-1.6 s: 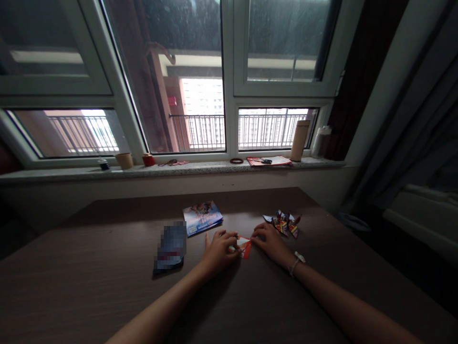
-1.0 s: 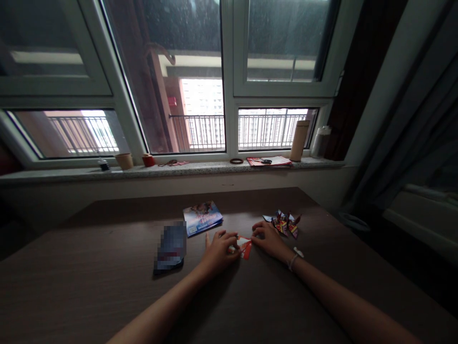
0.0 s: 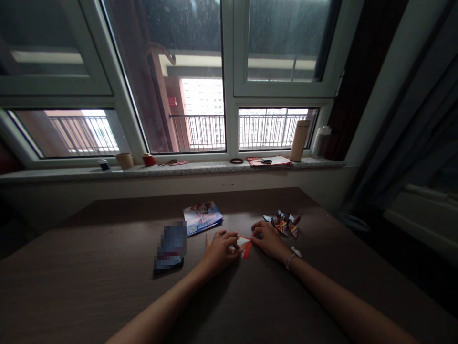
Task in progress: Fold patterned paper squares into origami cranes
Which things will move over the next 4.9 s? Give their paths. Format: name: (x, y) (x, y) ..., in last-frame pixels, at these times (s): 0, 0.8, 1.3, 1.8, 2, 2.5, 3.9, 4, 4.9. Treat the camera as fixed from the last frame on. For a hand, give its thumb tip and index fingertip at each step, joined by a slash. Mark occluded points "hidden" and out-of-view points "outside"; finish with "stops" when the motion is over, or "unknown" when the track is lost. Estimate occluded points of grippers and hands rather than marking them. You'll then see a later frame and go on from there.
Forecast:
right hand: (252, 237)/(252, 240) (252, 235)/(251, 239) (251, 237)/(247, 239) (248, 240)/(247, 239) (250, 235)/(247, 234) (252, 232)/(247, 231) (247, 239)/(248, 237) (247, 240)/(249, 237) (247, 251)/(251, 238)

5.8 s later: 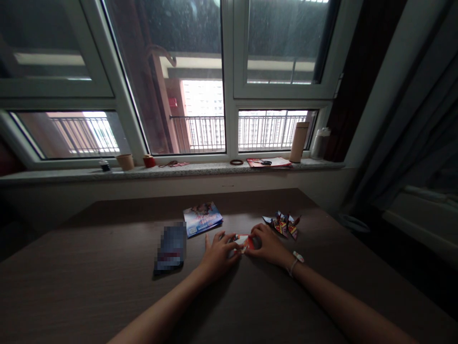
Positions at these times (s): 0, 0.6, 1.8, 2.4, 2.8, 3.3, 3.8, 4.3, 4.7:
left hand: (240, 255)/(243, 249) (240, 254)/(243, 250) (240, 253)/(243, 250) (240, 253)/(243, 250) (240, 253)/(243, 248) (240, 253)/(243, 248) (239, 252)/(241, 245) (229, 244)/(221, 232) (229, 244)/(220, 232)
right hand: (246, 251)/(250, 239) (247, 244)/(250, 236) (252, 230)/(252, 232) (250, 236)/(251, 236) (249, 244)/(250, 236) (247, 251)/(251, 237) stops

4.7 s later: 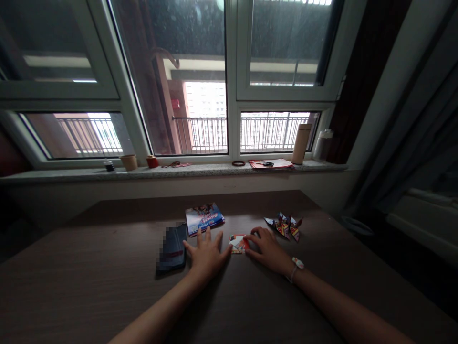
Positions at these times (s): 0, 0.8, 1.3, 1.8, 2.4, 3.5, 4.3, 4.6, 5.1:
left hand: (231, 245)/(222, 232) (236, 253)/(238, 244) (235, 251)/(239, 248) (233, 249)/(238, 239) (234, 250)/(241, 235) (241, 258)/(243, 250) (242, 260)/(244, 252) (242, 263)/(245, 253) (243, 264)/(245, 254)
right hand: (247, 251)/(244, 239) (248, 253)/(245, 238) (247, 249)/(244, 248) (252, 238)/(249, 239) (255, 237)/(255, 240) (256, 247)/(244, 241) (250, 244)/(248, 241) stops

